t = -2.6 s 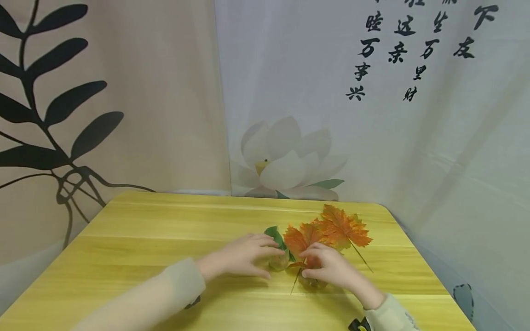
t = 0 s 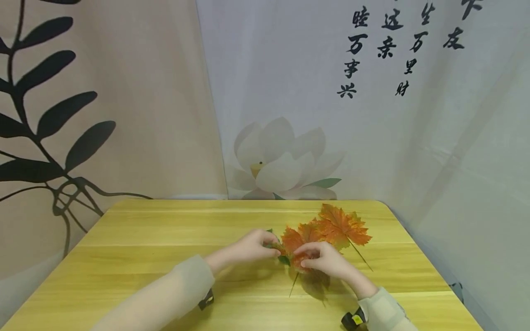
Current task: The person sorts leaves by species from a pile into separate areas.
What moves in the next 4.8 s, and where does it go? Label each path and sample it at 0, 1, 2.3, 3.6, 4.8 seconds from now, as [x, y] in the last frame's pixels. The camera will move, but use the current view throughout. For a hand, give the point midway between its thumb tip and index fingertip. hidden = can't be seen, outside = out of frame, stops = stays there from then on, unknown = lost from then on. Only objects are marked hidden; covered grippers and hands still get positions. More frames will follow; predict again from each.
small orange-green leaf: [278, 247] [269, 246] [206, 216] [191, 214] [199, 215]
left hand: [275, 255] [269, 240] [206, 207] [190, 208] [197, 211]

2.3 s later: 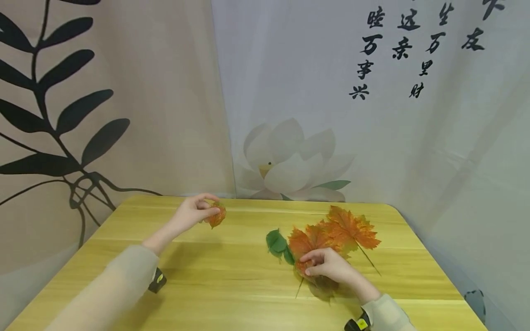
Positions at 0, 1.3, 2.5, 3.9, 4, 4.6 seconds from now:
small orange-green leaf: [215, 214] [200, 211] [207, 212] stops
small orange-green leaf: [304, 267] [306, 264] [305, 265] [286, 214] [282, 210] [255, 196]
left hand: [216, 205] [199, 205] [206, 209] stops
right hand: [297, 266] [299, 263] [300, 263] [280, 212] [276, 207] [250, 193]

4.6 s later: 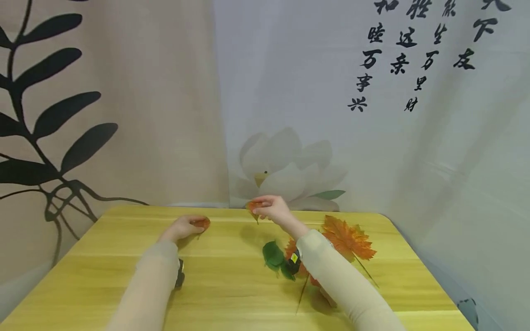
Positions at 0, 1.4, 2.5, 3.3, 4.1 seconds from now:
small orange-green leaf: [254, 209] [222, 225] [219, 224] [218, 223] hidden
left hand: [201, 223] [201, 222] [202, 218] [195, 220] [239, 225]
right hand: [247, 205] [215, 224] [215, 218] [223, 208] [281, 226]

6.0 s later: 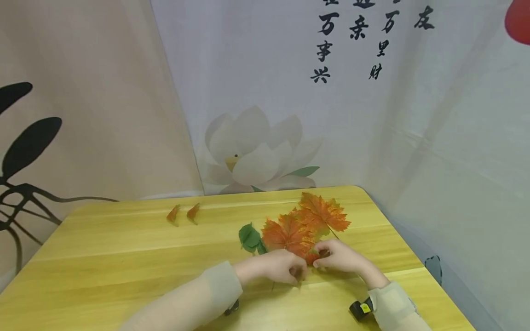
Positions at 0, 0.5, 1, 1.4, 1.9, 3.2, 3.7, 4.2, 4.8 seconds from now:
small orange-green leaf: [297, 274] [292, 269] [285, 260] [281, 252] [273, 245] [232, 208] [226, 212] stops
small orange-green leaf: [313, 258] [313, 249] [317, 235] [316, 237] [314, 240] [307, 251] [307, 250] [307, 251] [302, 250]
left hand: [296, 281] [294, 267] [287, 263] [285, 256] [276, 251] [228, 204] [222, 208] [218, 214] [219, 215]
right hand: [312, 262] [309, 251] [312, 239] [313, 237] [311, 238] [304, 247] [304, 247] [304, 248] [298, 246]

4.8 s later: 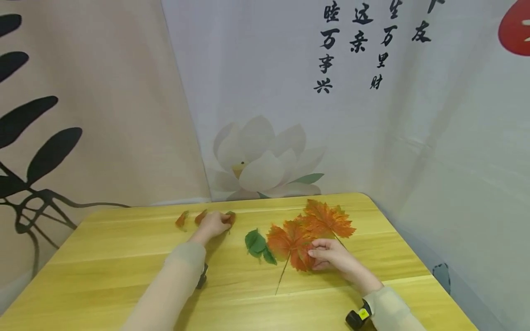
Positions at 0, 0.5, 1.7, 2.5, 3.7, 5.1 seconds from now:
small orange-green leaf: [307, 254] [287, 242] [259, 217] [247, 210] [242, 214] [238, 213]
left hand: [226, 220] [223, 219] [220, 218] [221, 219] [220, 217] [216, 214]
right hand: [303, 250] [283, 239] [254, 215] [244, 205] [237, 214] [244, 206]

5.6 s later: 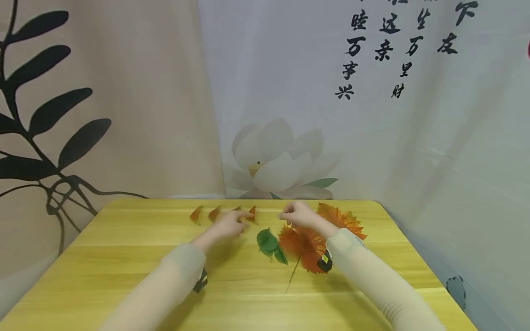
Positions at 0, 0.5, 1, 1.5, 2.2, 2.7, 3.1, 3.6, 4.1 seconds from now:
small green leaf: [264, 237] [264, 237] [266, 237] [267, 236] [267, 237] [265, 233] [266, 233] [255, 238] [225, 241]
small green leaf: [280, 256] [280, 256] [280, 256] [280, 252] [287, 245] [294, 242] stops
left hand: [247, 220] [261, 230] [261, 231] [264, 232] [266, 236] [266, 233] [267, 232] [257, 235] [226, 236]
right hand: [275, 218] [285, 239] [284, 249] [279, 256] [287, 244] [293, 235] stops

